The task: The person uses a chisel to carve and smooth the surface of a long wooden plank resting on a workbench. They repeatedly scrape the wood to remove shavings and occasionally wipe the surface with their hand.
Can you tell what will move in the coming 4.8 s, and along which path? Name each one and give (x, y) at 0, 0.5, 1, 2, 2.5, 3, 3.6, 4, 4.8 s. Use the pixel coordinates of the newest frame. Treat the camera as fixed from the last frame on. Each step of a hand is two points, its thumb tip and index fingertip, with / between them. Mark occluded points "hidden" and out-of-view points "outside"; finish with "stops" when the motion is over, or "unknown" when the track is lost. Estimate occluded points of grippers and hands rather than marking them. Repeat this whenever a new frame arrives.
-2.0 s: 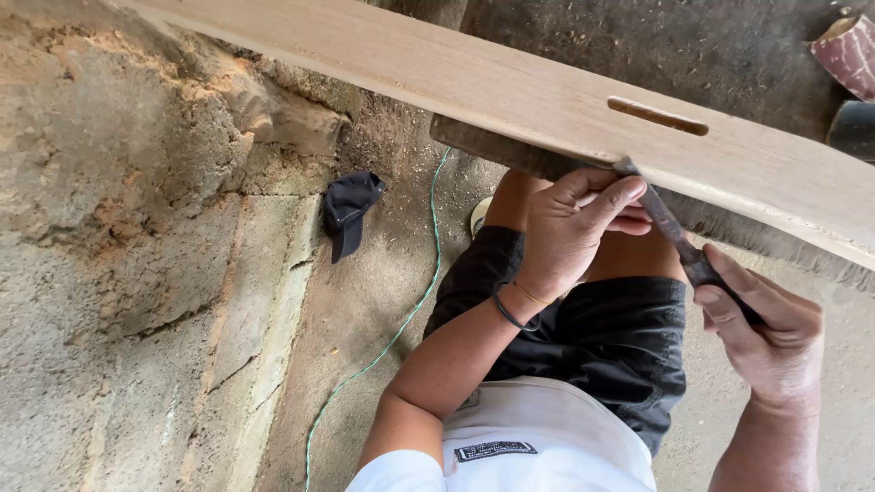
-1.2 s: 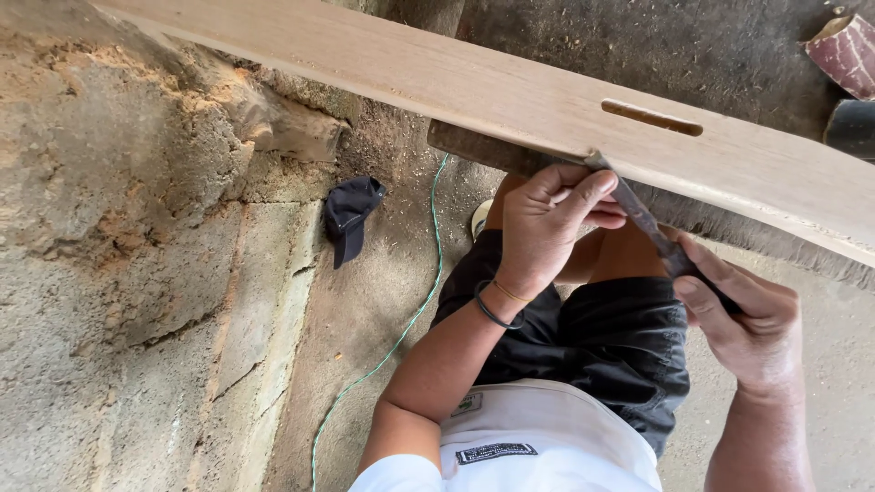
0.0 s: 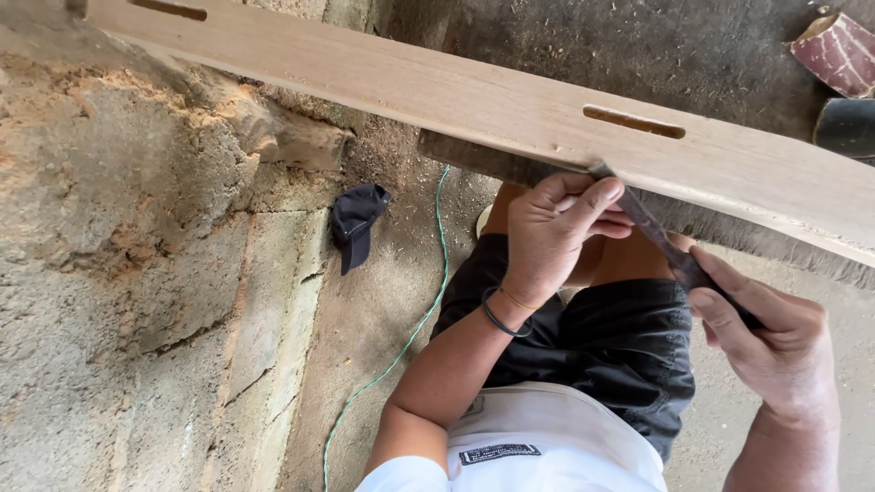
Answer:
dark-handled steel chisel: (677, 256) (653, 248) (686, 252) (655, 240) (651, 240) (644, 241) (629, 238) (586, 222) (701, 263)
left hand: (613, 189)/(614, 191) (589, 185)/(591, 186) (621, 194)/(625, 200) (589, 184)/(594, 188) (588, 184)/(596, 187) (580, 181)/(586, 183) (564, 179)/(573, 179) (522, 172)/(527, 172) (645, 201)/(648, 210)
right hand: (696, 303)/(705, 250) (671, 293)/(684, 242) (697, 290)/(714, 249) (669, 277)/(682, 236) (664, 280)/(678, 239) (661, 280)/(674, 239) (649, 278)/(666, 235) (612, 262)/(621, 225) (713, 305)/(724, 267)

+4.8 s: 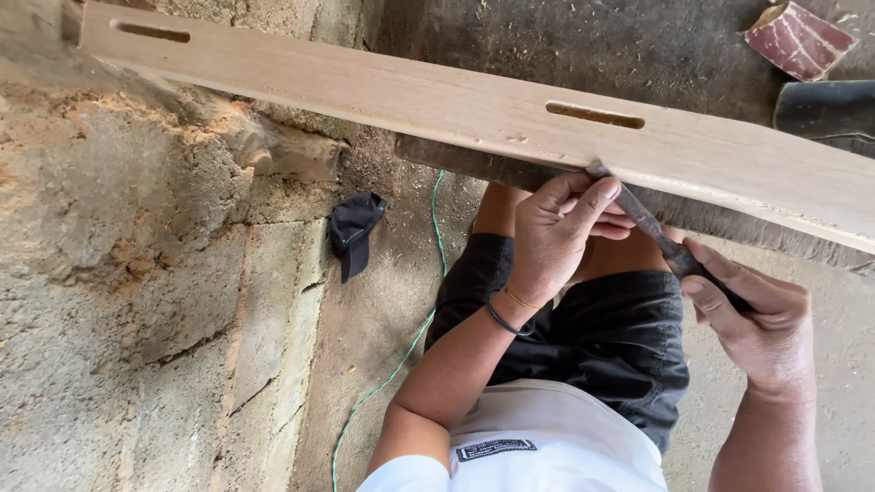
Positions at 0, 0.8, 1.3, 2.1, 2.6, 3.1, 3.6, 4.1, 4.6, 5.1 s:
dark-handled steel chisel: (669, 246) (620, 235) (646, 237) (639, 229) (603, 212) (696, 251) (638, 255) (625, 255) (609, 251) (589, 248)
long slotted wooden plank: (500, 116) (500, 116) (500, 116) (500, 116) (500, 116) (491, 113) (508, 153) stops
left hand: (610, 188)/(614, 197) (554, 176)/(560, 186) (584, 186)/(591, 193) (572, 182)/(582, 190) (535, 166)/(545, 178) (528, 161)/(467, 70) (528, 234)/(518, 223) (558, 208)/(570, 213) (539, 206)/(549, 210) (518, 206)/(530, 208)
right hand: (685, 287)/(694, 250) (644, 273)/(648, 229) (660, 276)/(673, 236) (657, 265)/(670, 228) (629, 250)/(638, 212) (701, 295)/(713, 262) (658, 301)/(670, 256) (647, 287)/(660, 249) (638, 288)/(650, 246) (621, 284)/(631, 246)

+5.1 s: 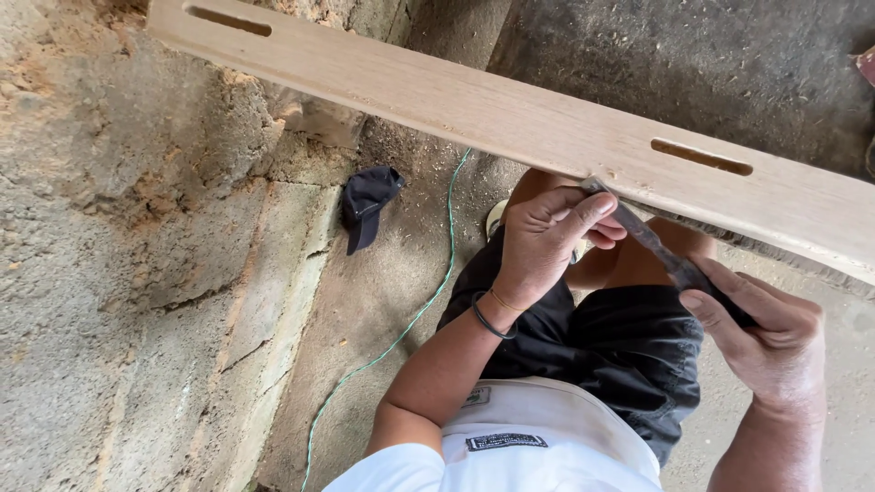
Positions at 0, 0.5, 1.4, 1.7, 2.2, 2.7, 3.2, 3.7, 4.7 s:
dark-handled steel chisel: (667, 257) (657, 255) (649, 257) (600, 239) (649, 259) (625, 246) (716, 272) (706, 299) (701, 268)
left hand: (606, 202)/(614, 206) (595, 198)/(605, 200) (585, 193)/(589, 204) (533, 178)/(542, 187) (588, 199)/(594, 201) (564, 182)/(568, 200) (529, 181)/(473, 117) (656, 246)/(659, 224) (649, 213)/(653, 215)
right hand: (687, 299)/(704, 262) (678, 299)/(692, 262) (666, 300)/(677, 257) (623, 281)/(634, 241) (668, 306)/(680, 261) (651, 294)/(654, 254) (725, 326)/(735, 289) (711, 350)/(721, 299) (711, 308)/(713, 265)

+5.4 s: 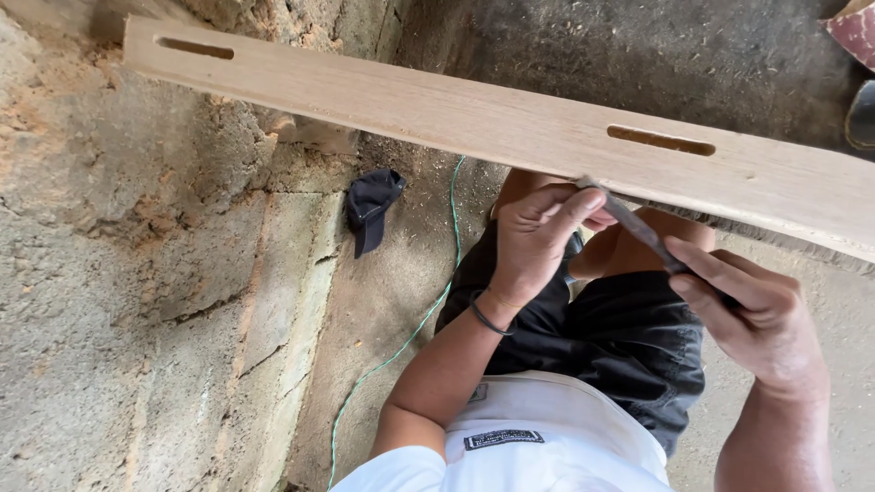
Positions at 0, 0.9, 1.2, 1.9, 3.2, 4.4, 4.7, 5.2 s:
dark-handled steel chisel: (660, 247) (610, 232) (605, 233) (725, 278) (682, 248) (687, 253) (656, 242) (674, 246)
left hand: (598, 199)/(606, 197) (544, 185)/(551, 188) (538, 188)/(548, 185) (604, 221)/(545, 146) (614, 204)/(620, 204) (619, 206)/(624, 203) (586, 196)/(591, 204) (604, 199)/(611, 202)
right hand: (678, 292)/(677, 243) (633, 275)/(628, 229) (631, 281)/(624, 227) (728, 332)/(728, 302) (695, 287)/(700, 246) (702, 297)/(704, 251) (680, 288)/(674, 241) (696, 293)/(692, 241)

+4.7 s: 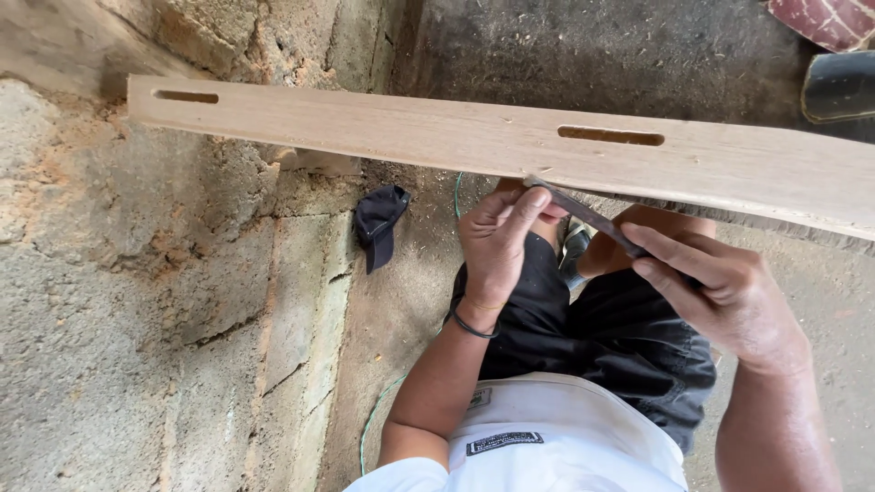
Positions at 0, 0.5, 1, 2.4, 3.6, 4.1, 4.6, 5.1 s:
dark-handled steel chisel: (614, 232) (632, 235) (647, 248) outside (872, 322) (813, 313) (705, 262) (663, 262)
long slotted wooden plank: (510, 142) (510, 142) (510, 142) (510, 142) (510, 142) (510, 142) (510, 142) (495, 84)
left hand: (542, 194)/(549, 201) (558, 196)/(568, 198) (490, 192)/(475, 177) (725, 235)/(719, 138) (859, 264)/(868, 256) (626, 234)/(613, 179) (381, 141)/(313, 95) (269, 83)/(276, 74)
right hand: (643, 275)/(632, 230) (660, 279)/(651, 229) (676, 283)/(668, 243) outside (855, 359)/(866, 333) (815, 342)/(811, 322) (712, 295)/(707, 273) (667, 299)/(666, 273)

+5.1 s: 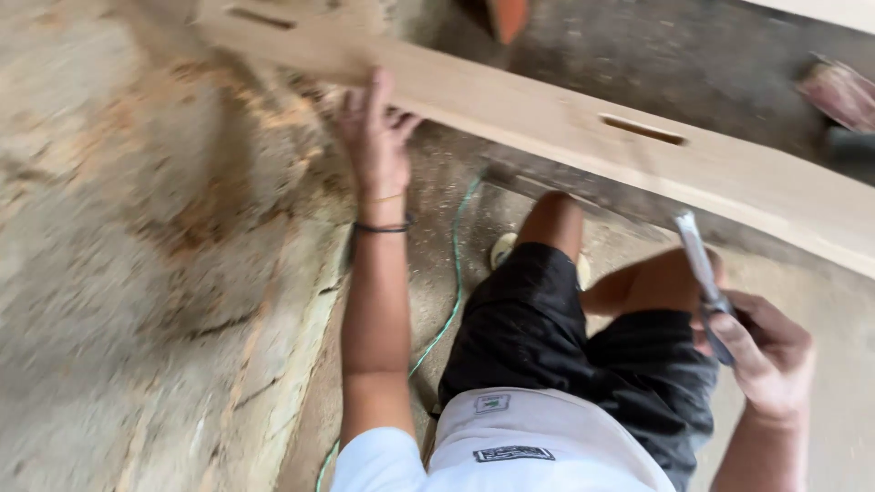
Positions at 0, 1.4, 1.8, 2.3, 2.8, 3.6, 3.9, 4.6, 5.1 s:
dark-handled steel chisel: (710, 290) (811, 278) (701, 218) (616, 239) (630, 234) (528, 212) (524, 208) (520, 207) (509, 203)
long slotted wooden plank: (554, 120) (604, 108) (556, 127) (534, 134) (527, 139) stops
left hand: (377, 78)/(374, 73) (432, 104)/(411, 99) (397, 129)/(374, 118) (347, 141)/(337, 132) (512, 190)/(517, 183) (456, 169)/(463, 172) (450, 163)/(458, 170) (445, 163)/(456, 172) (434, 164)/(446, 169)
right hand: (715, 323)/(710, 301) (828, 230)/(801, 239) (685, 273)/(697, 242) (629, 287)/(631, 236) (649, 276)/(650, 235) (567, 251)/(563, 213) (563, 247)/(560, 206) (560, 245)/(556, 209) (548, 240)/(545, 204)

